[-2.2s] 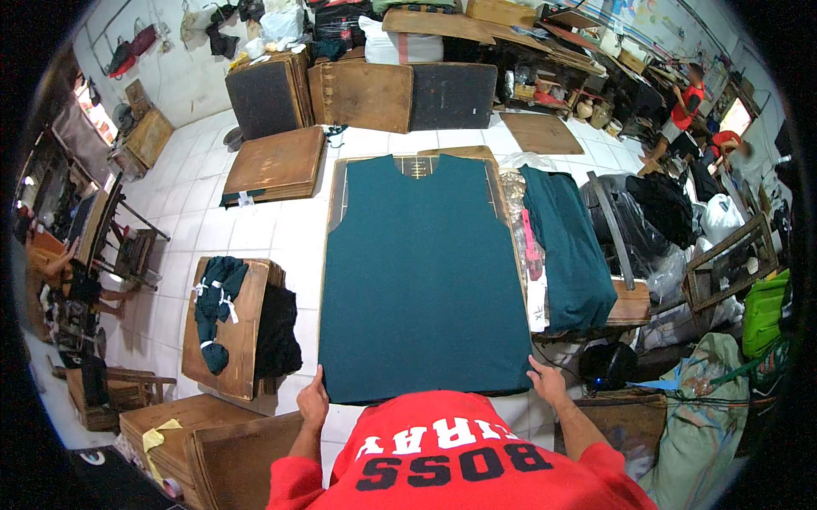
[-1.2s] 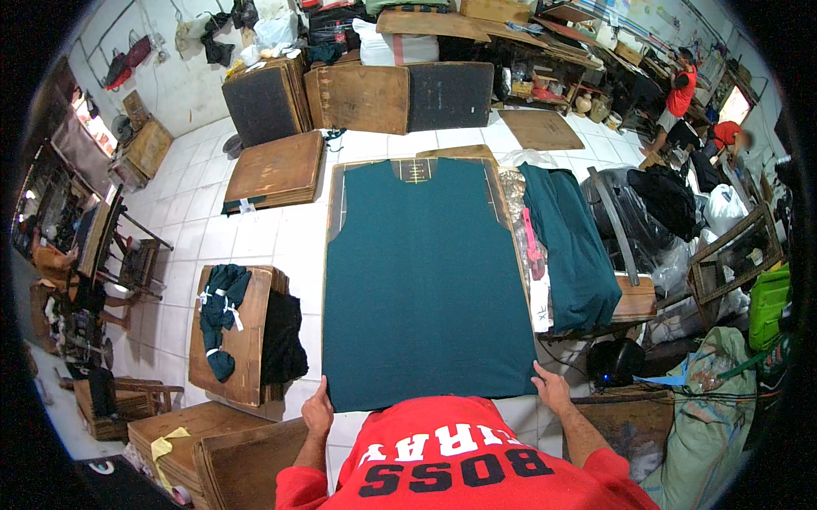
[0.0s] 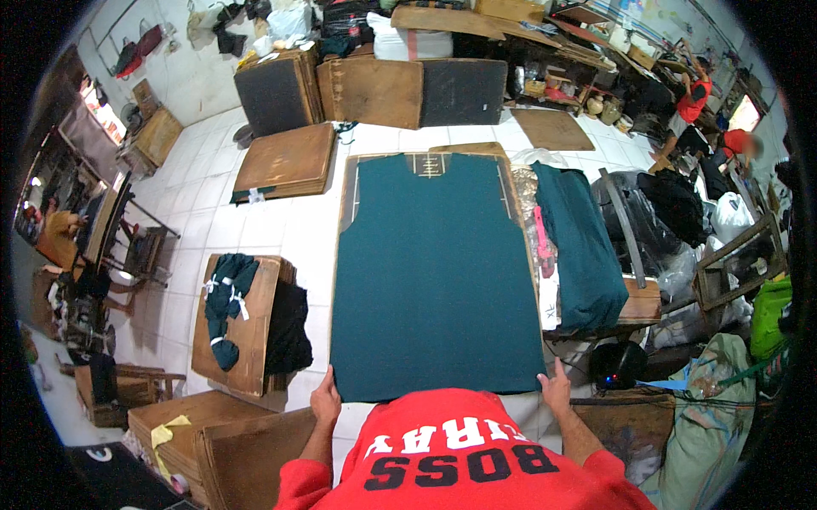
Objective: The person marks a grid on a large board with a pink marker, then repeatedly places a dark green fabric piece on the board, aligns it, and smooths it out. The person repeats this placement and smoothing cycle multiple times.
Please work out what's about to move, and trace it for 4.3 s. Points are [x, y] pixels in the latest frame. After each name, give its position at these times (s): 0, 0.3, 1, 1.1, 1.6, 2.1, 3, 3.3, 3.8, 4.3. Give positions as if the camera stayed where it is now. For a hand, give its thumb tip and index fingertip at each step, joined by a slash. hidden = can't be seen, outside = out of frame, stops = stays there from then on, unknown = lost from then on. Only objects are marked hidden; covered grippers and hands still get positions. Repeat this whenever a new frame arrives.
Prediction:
dark green fabric panel: [435, 269] [432, 270] [436, 279] [437, 278] [436, 275] [435, 271] [440, 258] [449, 263] [439, 276] [426, 253]
left hand: [333, 381]/[328, 364] [334, 382]/[309, 374] [327, 389]/[312, 375] [332, 385]/[315, 372] [427, 407]/[422, 382] [377, 361]/[350, 347] [527, 309]/[531, 285] [518, 394]/[532, 372] [485, 381]/[486, 348] [458, 389]/[453, 364]
right hand: [539, 376]/[555, 356] [537, 381]/[557, 372] [538, 386]/[551, 378] [540, 385]/[554, 375] [508, 393]/[522, 366] [523, 351]/[527, 343] [552, 357]/[555, 358] [540, 391]/[542, 393] [542, 413]/[541, 415] [538, 408]/[538, 409]

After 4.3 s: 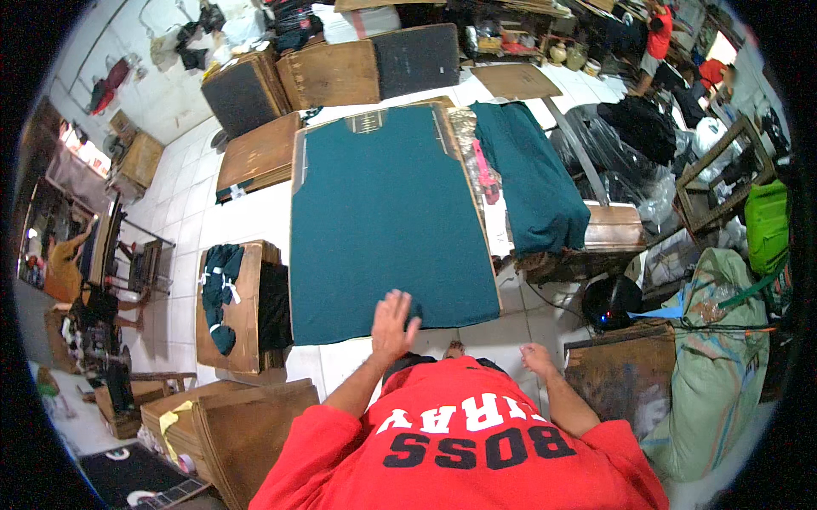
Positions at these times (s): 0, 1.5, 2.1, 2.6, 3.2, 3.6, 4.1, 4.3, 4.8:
large black grid board: [259, 440] [230, 454] [247, 459] [251, 476] [205, 436] [199, 396] [321, 362] [353, 350] [382, 282]
left hand: [416, 325]/[405, 300] [262, 468]/[239, 472] [292, 479]/[287, 477] [292, 469]/[285, 462] [289, 447]/[296, 449] [244, 422]/[261, 427] [272, 432]/[286, 435] [281, 421]/[294, 427] [283, 364]/[291, 371]
right hand: [520, 349]/[521, 351] [333, 361]/[340, 357] [256, 413]/[273, 418] [269, 402]/[272, 407] [226, 440]/[220, 429] [415, 416]/[407, 387] [485, 377]/[494, 371] [499, 377]/[507, 372] [508, 335]/[512, 339]

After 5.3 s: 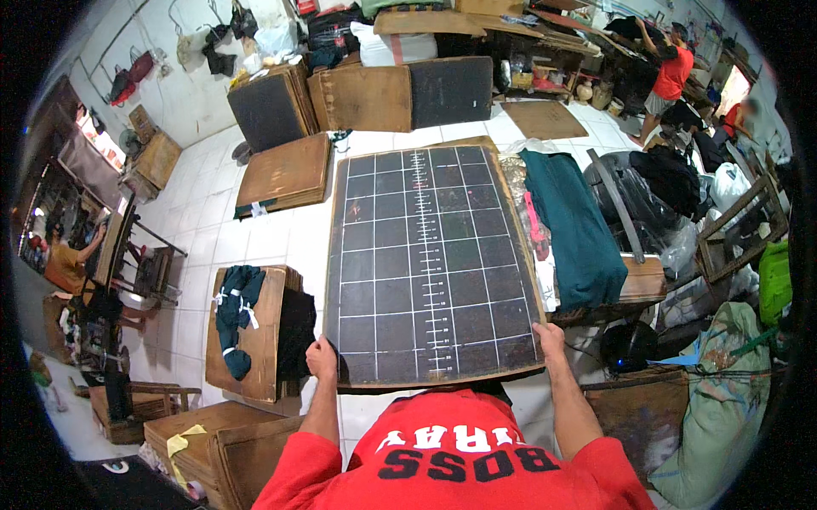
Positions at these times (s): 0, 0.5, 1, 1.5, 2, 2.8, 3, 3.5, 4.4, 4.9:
pink plastic tool: [536, 227] [536, 227] [536, 227] [536, 227] [531, 218] [406, 187] [424, 178] [413, 185] [438, 181] [431, 181]
left hand: [322, 336]/[324, 344] [335, 352]/[330, 350] [337, 358]/[326, 351] [325, 325]/[320, 330] [339, 269]/[321, 278] [348, 268]/[329, 276] [346, 270]/[327, 277] stops
right hand: [534, 324]/[536, 326] [537, 340]/[547, 326] [538, 345]/[548, 329] [550, 290]/[558, 282] [534, 234]/[539, 227] [413, 197]/[404, 187] [426, 193]/[418, 179] [416, 193]/[407, 184] [438, 190]/[434, 180] [434, 190]/[430, 180]

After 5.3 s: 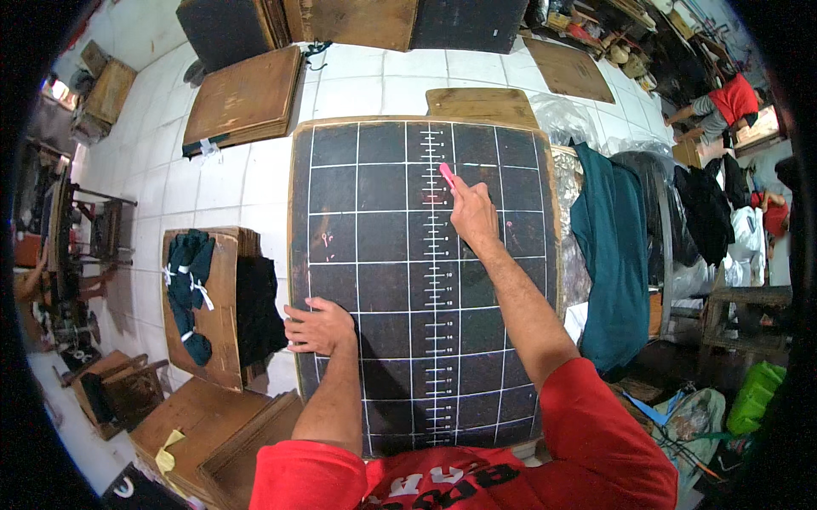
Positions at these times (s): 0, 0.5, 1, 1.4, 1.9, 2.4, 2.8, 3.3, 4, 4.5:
pink plastic tool: [458, 187] [460, 187] [463, 189] [505, 191] [511, 191] [515, 187] [518, 186] [521, 185] [527, 193] [528, 189]
right hand: [456, 193]/[456, 177] [456, 192]/[453, 174] [462, 194]/[459, 176] [485, 189]/[471, 170] [495, 189]/[478, 173] [499, 186]/[482, 172] [503, 186]/[484, 173] [507, 183]/[488, 170] [510, 189]/[494, 176] [512, 184]/[499, 171]

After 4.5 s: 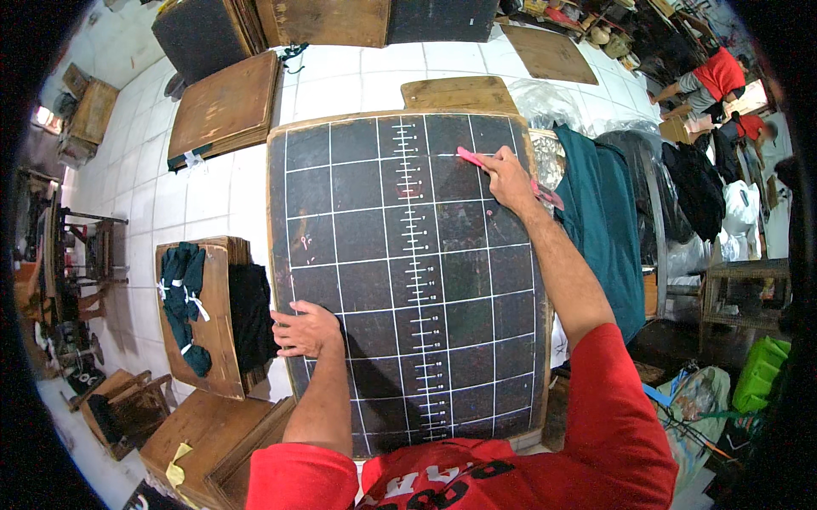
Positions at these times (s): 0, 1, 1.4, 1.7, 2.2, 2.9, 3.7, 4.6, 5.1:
pink plastic tool: [507, 176] [446, 242] stops
right hand: [492, 171]/[477, 160] [415, 171]/[440, 145] [419, 149]/[442, 146] [418, 158]/[444, 143] [412, 161]/[448, 135] [426, 161]/[422, 147] [394, 201]/[382, 174] [479, 144]/[497, 128] [462, 166]/[469, 144]

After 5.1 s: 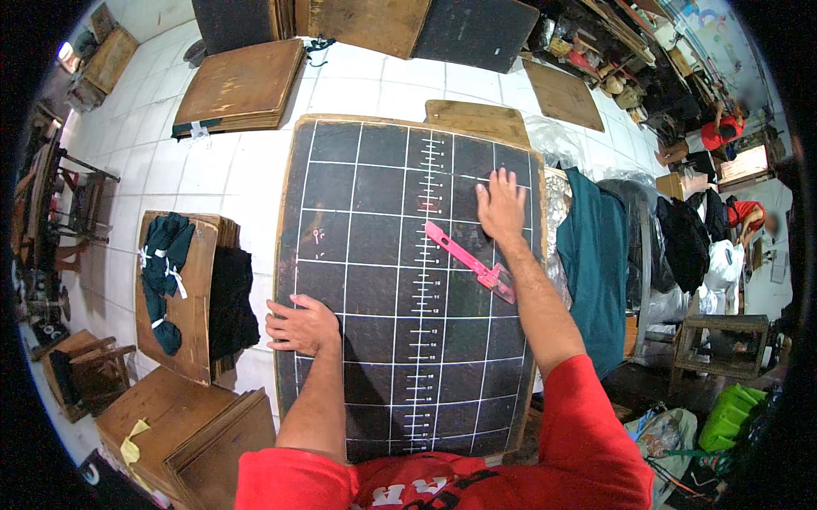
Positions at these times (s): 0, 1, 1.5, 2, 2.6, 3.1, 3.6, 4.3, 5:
pink plastic tool: [474, 264] [474, 264] [474, 264] [513, 265] [566, 303] stops
dark green fabric panel: [597, 265] [597, 265] [597, 265] [597, 265] [597, 265] [597, 265] [597, 265] [570, 279] [596, 302]
left hand: [293, 299]/[266, 304] [289, 299]/[263, 304] [285, 298]/[259, 304] [284, 298]/[257, 304] [284, 288]/[258, 297] [262, 278]/[252, 278] [389, 453]/[371, 439] [346, 470]/[341, 465] [409, 472]/[401, 467]
right hand: [478, 190]/[488, 170] [544, 201]/[557, 197] [518, 202]/[530, 188] [512, 283]/[518, 263] [508, 342]/[529, 320] [489, 427]/[512, 404] [523, 416]/[534, 401] [593, 347]/[591, 341] [623, 355]/[621, 351]

